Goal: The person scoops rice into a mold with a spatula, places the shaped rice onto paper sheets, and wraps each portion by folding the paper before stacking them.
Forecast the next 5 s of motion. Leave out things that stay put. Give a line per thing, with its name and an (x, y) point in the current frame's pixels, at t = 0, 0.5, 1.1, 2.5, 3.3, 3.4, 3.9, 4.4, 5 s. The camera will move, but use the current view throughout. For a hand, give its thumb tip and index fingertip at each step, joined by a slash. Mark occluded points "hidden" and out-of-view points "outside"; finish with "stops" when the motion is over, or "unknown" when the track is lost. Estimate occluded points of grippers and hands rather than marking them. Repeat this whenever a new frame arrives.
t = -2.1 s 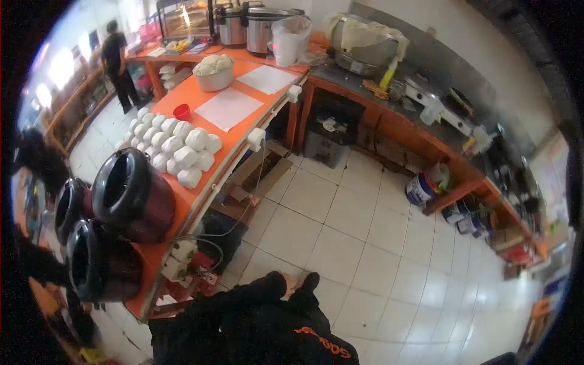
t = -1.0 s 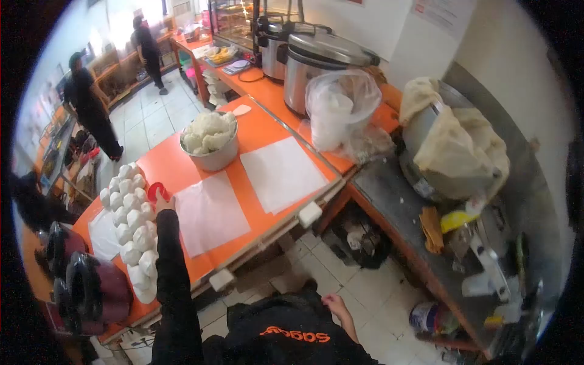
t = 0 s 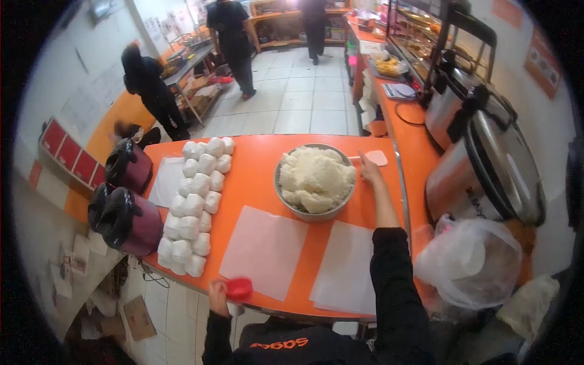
red plastic rice mold cup: (239, 290) (255, 312) (264, 301) (302, 168) (294, 165) (297, 168) (303, 171) (302, 164) (297, 164)
pink rice spatula: (370, 159) (393, 158) (316, 173) (321, 181) (346, 173) (343, 171) (325, 176) (311, 165) (312, 168)
left hand: (220, 285)/(224, 283) (250, 316)/(258, 300) (259, 305)/(266, 284) (310, 166)/(289, 155) (298, 158)/(286, 157) (301, 158)/(289, 158) (311, 164)/(292, 161) (300, 155)/(292, 152) (280, 152)/(300, 152)
right hand: (360, 161)/(358, 155) (389, 166)/(393, 165) (324, 186)/(330, 180) (324, 184)/(340, 186) (357, 178)/(370, 180) (355, 176)/(367, 177) (330, 179)/(341, 181) (315, 172)/(328, 174) (326, 186)/(327, 173)

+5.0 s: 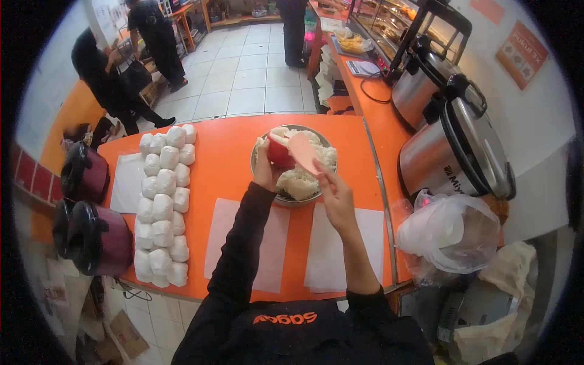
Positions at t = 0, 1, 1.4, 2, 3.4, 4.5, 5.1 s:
red plastic rice mold cup: (280, 151) (282, 157) (272, 157) (293, 158) (287, 158) (279, 154) (281, 156)
pink rice spatula: (307, 156) (292, 156) (341, 154) (313, 161) (301, 166) (292, 167) (297, 154)
left hand: (263, 138)/(281, 137) (262, 139)/(280, 138) (278, 147)/(270, 139) (296, 165)/(297, 143) (289, 147)/(283, 140) (268, 140)/(275, 136) (263, 139)/(281, 139)
right hand: (323, 174)/(320, 159) (314, 161)/(306, 157) (351, 166)/(353, 156) (322, 174)/(327, 163) (318, 170)/(311, 172) (307, 183)/(305, 173) (320, 165)/(312, 160)

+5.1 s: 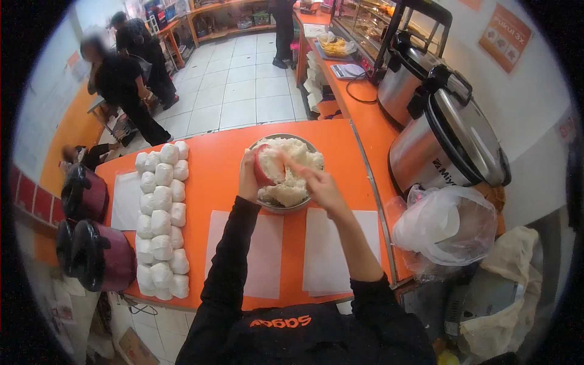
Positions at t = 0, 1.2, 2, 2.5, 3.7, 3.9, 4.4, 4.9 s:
red plastic rice mold cup: (266, 165) (228, 230) (211, 287) (216, 285) (248, 284) (256, 284) (256, 265) (227, 261)
pink rice spatula: (285, 162) (291, 173) (297, 175) stops
molded rice portion: (271, 164) (227, 227) (209, 284) (214, 283) (248, 283) (255, 283) (251, 269) hidden
left hand: (247, 151)/(266, 149) (203, 221)/(227, 211) (199, 282)/(213, 275) (206, 275)/(219, 274) (228, 285)/(245, 268) (231, 285)/(252, 269) (242, 290)/(225, 273) (240, 292)/(223, 273)
right hand: (304, 170)/(297, 167) (303, 185)/(306, 175) (446, 43)/(442, 15) unknown

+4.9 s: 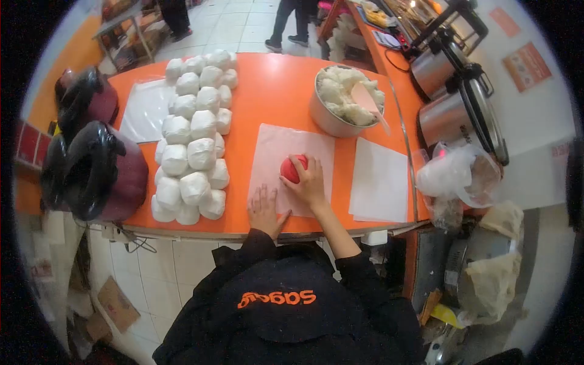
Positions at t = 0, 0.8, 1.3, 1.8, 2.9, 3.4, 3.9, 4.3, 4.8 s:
red plastic rice mold cup: (293, 169) (298, 164) (399, 171) (406, 133) (398, 132) stops
white wrapping paper sheet: (287, 160) (287, 160) (287, 160) (287, 160) (289, 174) (288, 182) (286, 176) stops
left hand: (289, 211)/(274, 188) (289, 212)/(274, 189) (283, 221)/(273, 203) (282, 225)/(275, 206) (276, 226)/(270, 207) (260, 222)/(263, 215) (251, 192)/(254, 196) (299, 217)/(296, 199) (298, 215)/(295, 192)
right hand: (285, 178)/(293, 156) (292, 171)/(308, 150) (415, 165)/(405, 160) (401, 131)/(408, 137) (325, 205)/(326, 199) (333, 203)/(329, 199) (318, 175)/(314, 179) (319, 177)/(314, 180) (294, 155)/(291, 143)

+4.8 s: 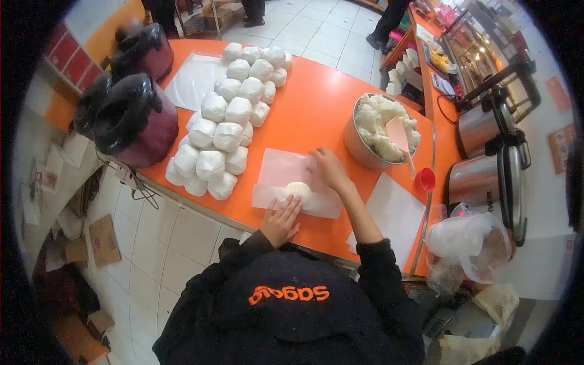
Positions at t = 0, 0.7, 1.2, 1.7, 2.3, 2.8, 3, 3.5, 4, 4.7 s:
white wrapping paper sheet: (297, 182) (298, 191) (295, 195) (295, 198) (298, 198) (297, 200) (297, 200) (296, 197) (298, 202) (292, 194)
left hand: (296, 225)/(300, 202) (294, 218)/(299, 203) (291, 214)/(293, 207) (276, 203)/(263, 192) (289, 210)/(293, 198) (281, 216)/(284, 204) (276, 209)/(280, 203) (277, 191)/(275, 181) (280, 208)/(281, 203) (288, 223)/(283, 208)
right hand: (313, 167)/(314, 155) (310, 179)/(307, 178) (309, 218)/(303, 206) (305, 218)/(303, 207) (318, 206)/(313, 199) (305, 222)/(312, 204) (318, 222)/(318, 208) (319, 197)/(321, 182) (306, 215)/(315, 194) (289, 193)/(299, 181)

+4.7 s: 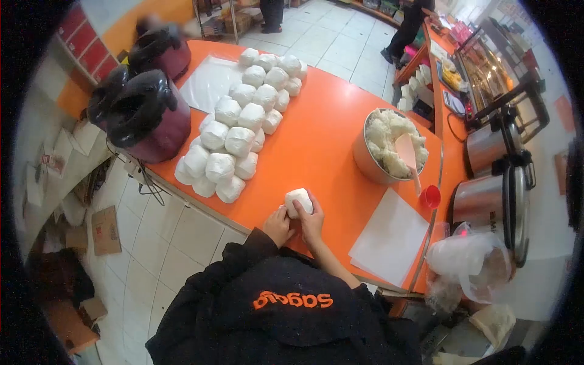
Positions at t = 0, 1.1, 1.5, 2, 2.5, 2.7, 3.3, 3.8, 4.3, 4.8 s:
white wrapping paper sheet: (298, 203) (291, 207) (281, 208) (275, 209) (268, 207) (243, 176) (211, 144) (202, 148) stops
left hand: (292, 231)/(289, 216) (280, 214)/(291, 210) (277, 214)/(278, 204) (272, 217)/(267, 205) (262, 213)/(260, 202) (236, 203)/(234, 192) (223, 181)/(202, 167) (225, 181)/(201, 162) (220, 187)/(202, 169) (294, 228)/(297, 211)
right hand: (295, 202)/(306, 190) (285, 213)/(305, 193) (276, 213)/(293, 192) (276, 214)/(283, 193) (268, 209)/(272, 197) (242, 180)/(252, 164) (205, 138)/(227, 135) (202, 146)/(216, 146) (355, 219)/(362, 217) (379, 246)/(386, 237)

